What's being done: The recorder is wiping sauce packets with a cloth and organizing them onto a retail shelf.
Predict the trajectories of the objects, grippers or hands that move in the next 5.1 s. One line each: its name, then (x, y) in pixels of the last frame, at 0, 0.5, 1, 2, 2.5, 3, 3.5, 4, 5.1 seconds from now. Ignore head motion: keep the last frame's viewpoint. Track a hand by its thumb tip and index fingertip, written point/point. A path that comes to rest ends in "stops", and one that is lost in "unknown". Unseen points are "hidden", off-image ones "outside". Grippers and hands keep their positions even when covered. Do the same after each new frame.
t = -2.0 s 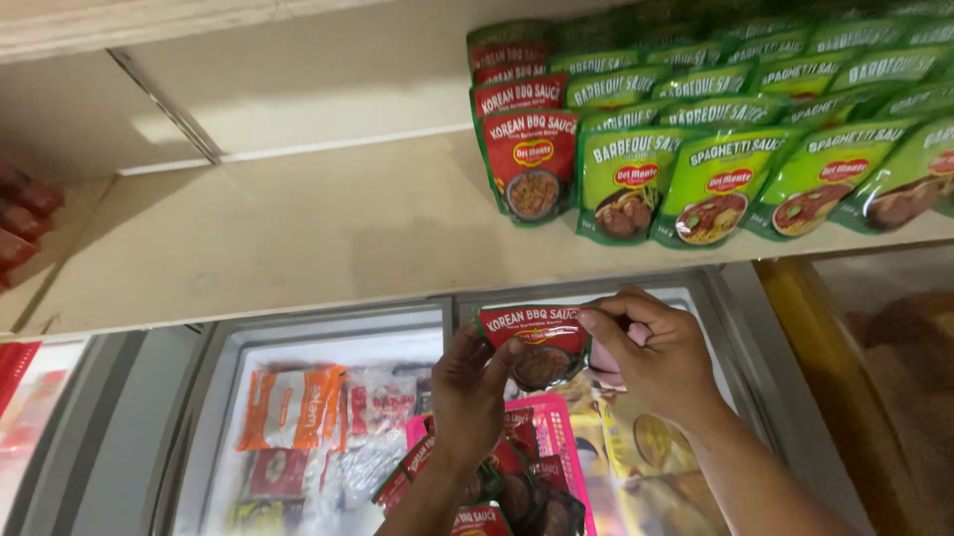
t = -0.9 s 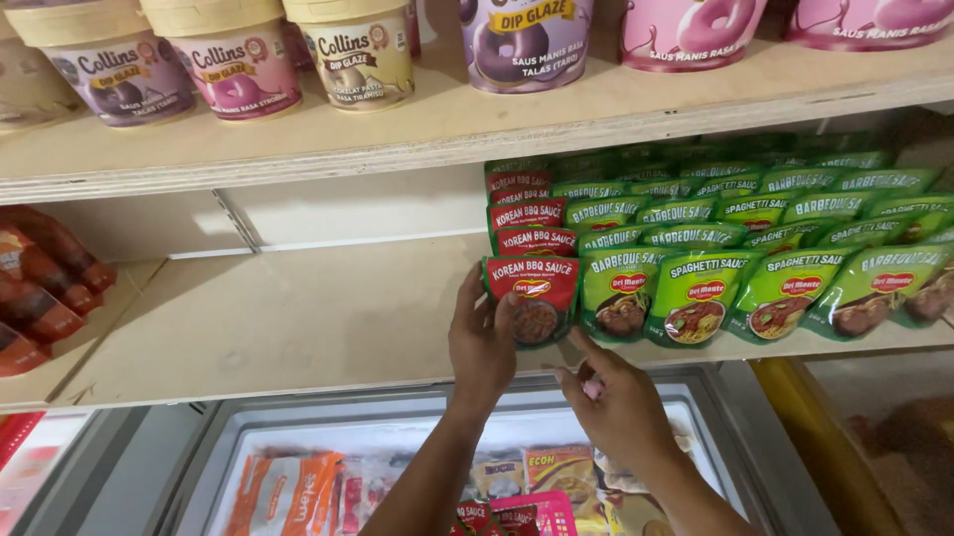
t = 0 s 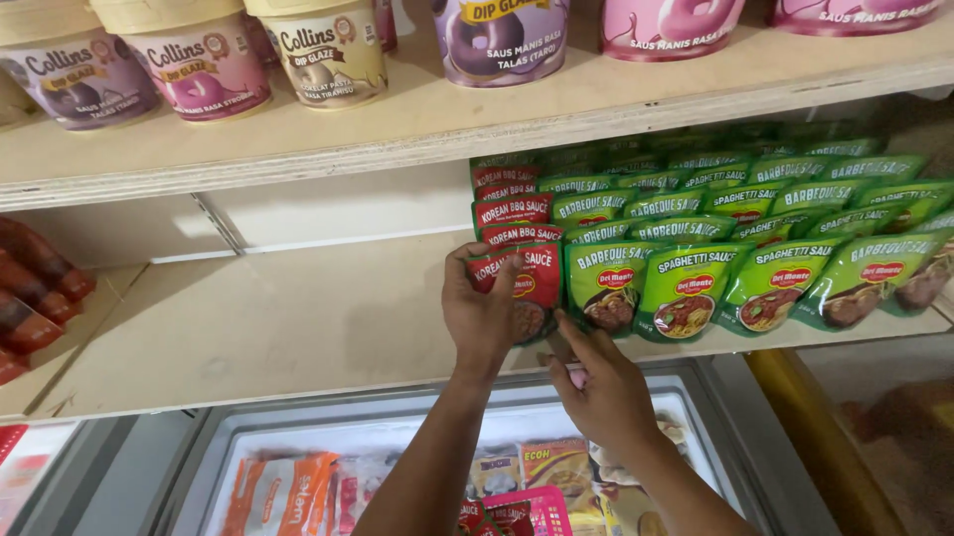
red Korean BBQ sauce pouch: hidden hidden hidden outside outside (479, 529) outside (453, 507) (414, 495)
pink cloth: (577, 378) (585, 387) (591, 414) (558, 516) outside (516, 486) (461, 478) (436, 490) (455, 527)
left hand: (515, 258)/(490, 249) (513, 283)/(456, 238) (510, 350)/(481, 310) outside/(486, 528) (482, 526)/(485, 525) (461, 517)/(494, 518) (441, 510)/(474, 513) (419, 502)/(458, 502) (406, 483)/(425, 479)
right hand: (549, 365)/(560, 311) (557, 370)/(568, 326) (560, 396)/(566, 353) outside/(518, 530) outside (536, 477)/(522, 445) (432, 523)/(423, 474) outside/(388, 508) outside/(414, 528)

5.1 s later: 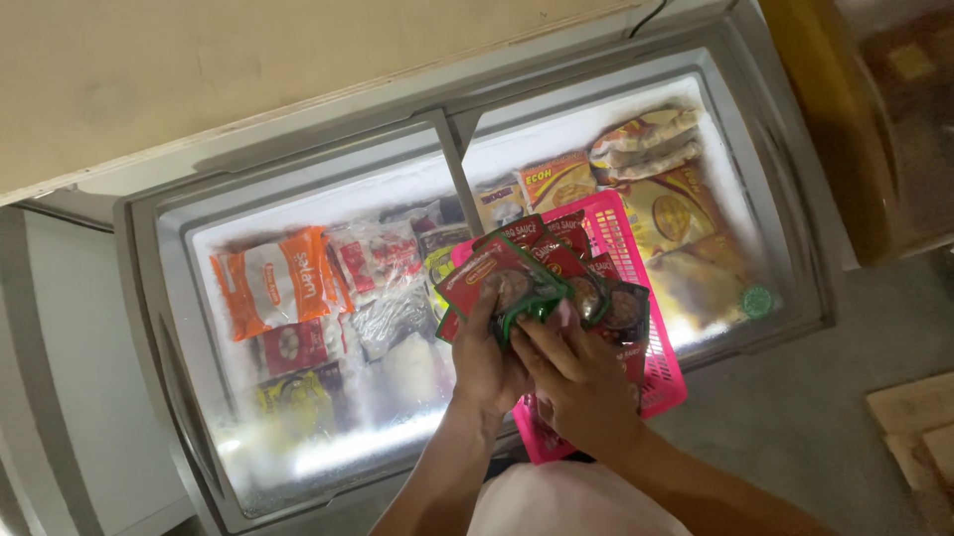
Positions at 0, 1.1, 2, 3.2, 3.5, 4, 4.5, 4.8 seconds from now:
red Korean BBQ sauce pouch: (499, 292) (516, 294) (484, 299) (534, 309) (532, 300) (543, 298) (512, 287) (508, 296)
pink cloth: (565, 314) (580, 321) (539, 373) (551, 270) (565, 260) (511, 290) (498, 316) (500, 370)
left hand: (487, 281)/(508, 272) (478, 275)/(534, 277) (449, 276)/(512, 253) (514, 288)/(526, 268) (498, 278)/(520, 257) (478, 294)/(521, 279) (468, 257)/(522, 247) (452, 269)/(497, 258)
right hand: (544, 380)/(520, 325) (532, 359)/(528, 323) (554, 365)/(542, 336) (586, 264)/(555, 254) (593, 267)/(567, 254) (514, 379)/(487, 341) (536, 370)/(507, 339) (546, 400)/(518, 378)

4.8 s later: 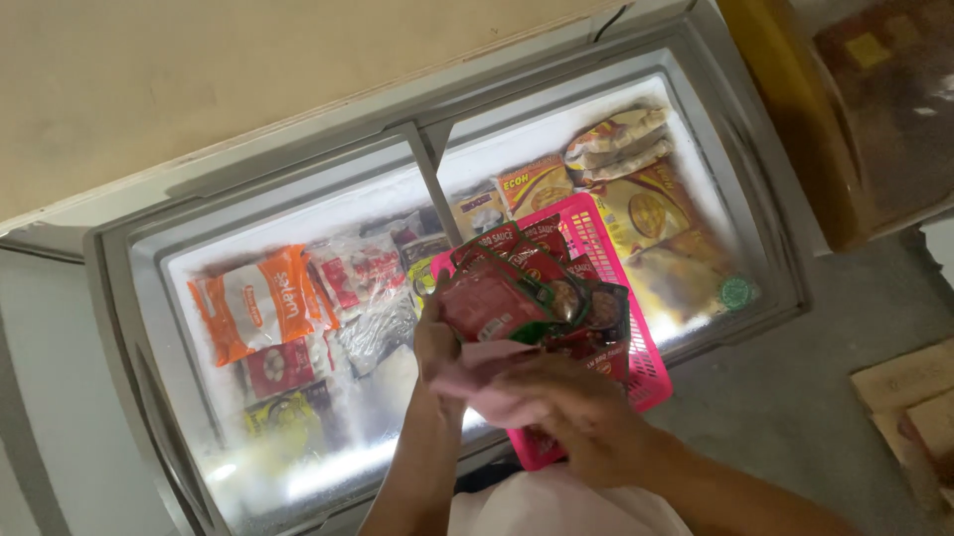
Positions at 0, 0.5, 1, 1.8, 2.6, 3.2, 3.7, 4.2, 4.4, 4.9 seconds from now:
red Korean BBQ sauce pouch: (496, 305) (486, 309) (482, 293) (495, 292) (537, 311) (561, 307) (514, 273) (530, 271) (529, 273) (477, 176)
pink cloth: (490, 381) (540, 354) (524, 336) (545, 344) (578, 322) (587, 264) (582, 308) (558, 365) (566, 355) (598, 320)
left hand: (439, 282)/(483, 268) (458, 295)/(477, 271) (465, 289)/(491, 268) (489, 290)/(515, 278) (557, 343)/(555, 308) (557, 328)/(551, 297) (514, 286)/(507, 255) (510, 279)/(486, 265) (504, 279)/(508, 270) (444, 178)/(446, 157)
right hand: (538, 409)/(509, 388) (536, 362)/(531, 347) (541, 371)/(513, 357) (553, 336)/(542, 298) (560, 266)/(538, 241) (591, 231)/(576, 195) (572, 278)/(563, 249) (576, 280)/(531, 264) (561, 270)/(537, 264) (582, 247)/(561, 233)

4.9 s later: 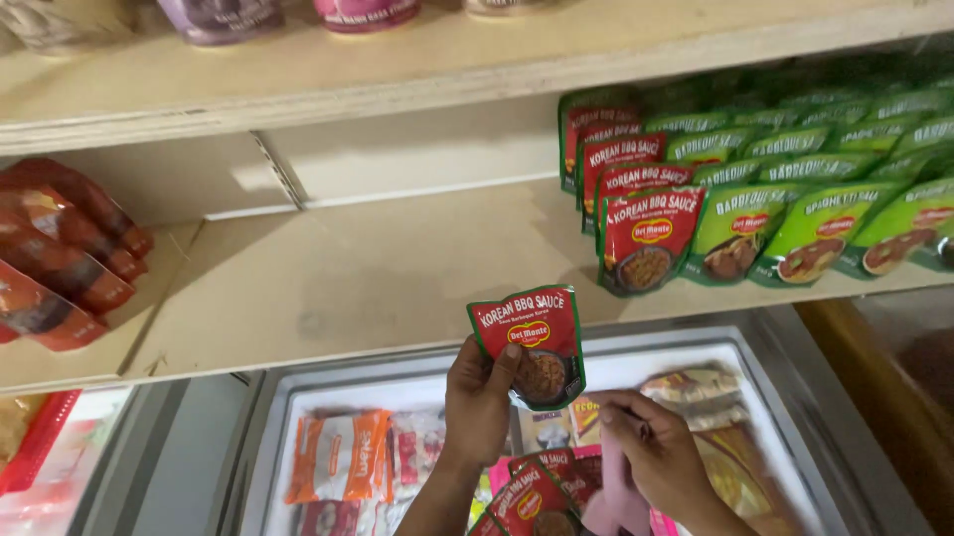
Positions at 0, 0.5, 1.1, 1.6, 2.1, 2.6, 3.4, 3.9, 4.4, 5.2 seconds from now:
red Korean BBQ sauce pouch: (531, 347) (520, 235) (528, 178) (540, 173) (531, 167) (534, 173) (543, 150) (543, 150) hidden hidden
red Korean BBQ sauce pouch: (534, 508) (534, 508) (534, 508) (534, 508) (534, 508) (534, 508) (534, 508) (534, 508) (553, 458) (560, 472)
pink cloth: (614, 484) (595, 353) hidden hidden hidden hidden (586, 424) (583, 447) (586, 469) (604, 469)
left hand: (513, 345)/(517, 334) (497, 228)/(502, 221) (503, 152)/(506, 159) (514, 147)/(511, 150) (536, 191)/(482, 149) (533, 194)/(493, 152) (605, 340)/(604, 313) (574, 413)/(572, 402) (532, 459)/(516, 435) (525, 466)/(526, 466)
right hand: (605, 417)/(592, 404) (577, 343)/(571, 321) (556, 328)/(549, 303) (551, 330)/(549, 308) (554, 326)/(550, 303) (556, 329)/(548, 307) (605, 412)/(589, 394) (590, 424)/(581, 409) (576, 446)/(574, 435) (582, 451)/(585, 448)

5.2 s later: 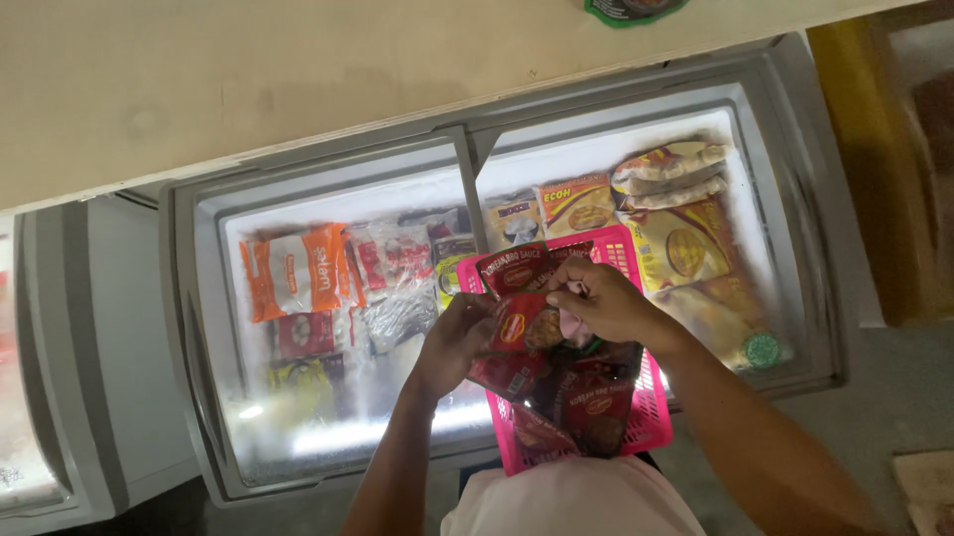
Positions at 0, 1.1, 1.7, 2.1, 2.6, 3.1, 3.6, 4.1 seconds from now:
red Korean BBQ sauce pouch: (525, 325) (487, 347) (471, 309) (491, 335) (508, 338) (490, 352) (498, 338) (505, 331)
pink cloth: (575, 316) (516, 283) (459, 327) (434, 350) (530, 369) (556, 310) (536, 280) (526, 323)
left hand: (485, 321)/(489, 318) (450, 319)/(486, 287) (419, 315)/(448, 283) (439, 311)/(487, 299) (470, 303)/(506, 279) (417, 326)/(503, 314) (441, 319)/(498, 302) (483, 334)/(504, 306)
right hand: (551, 299)/(555, 294) (512, 311)/(506, 274) (485, 398)/(457, 364) (480, 417)/(447, 399) (496, 362)/(508, 331) (577, 291)/(581, 256) (562, 305)/(560, 264) (523, 327)/(535, 309)

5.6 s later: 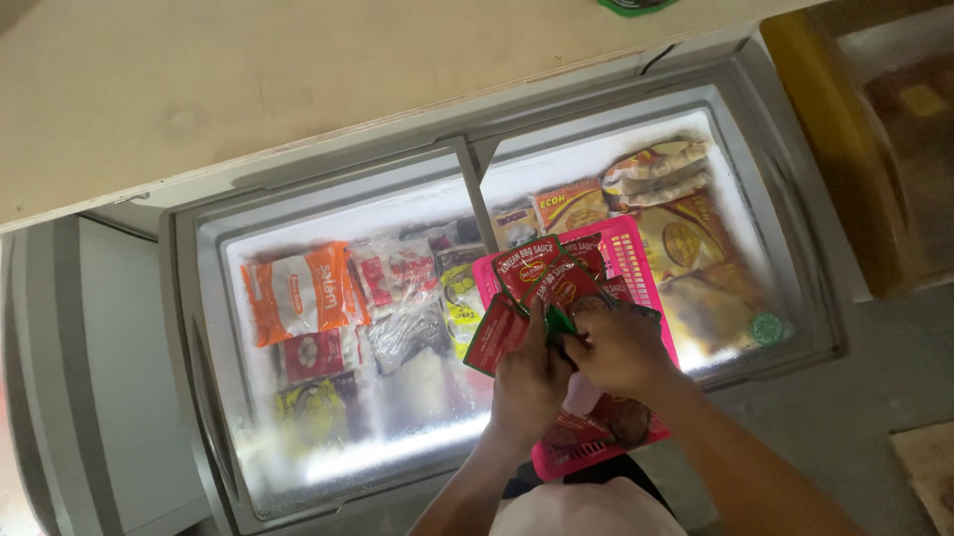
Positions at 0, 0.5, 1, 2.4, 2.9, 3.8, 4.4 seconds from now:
red Korean BBQ sauce pouch: (563, 310) (557, 314) (549, 326) (588, 284) (541, 151) outside outside
pink cloth: (581, 393) hidden hidden (680, 321) (662, 295) (594, 266) (584, 256)
left hand: (565, 356)/(535, 296) (542, 338)/(543, 310) (487, 318)/(510, 310) (588, 316)/(574, 269) (550, 191)/(528, 136) outside outside
right hand: (564, 340)/(585, 341) (559, 354)/(581, 355) (616, 317)/(599, 265) (662, 230)/(643, 220) (634, 224)/(632, 184) (529, 177)/(530, 158) (521, 168)/(530, 145)

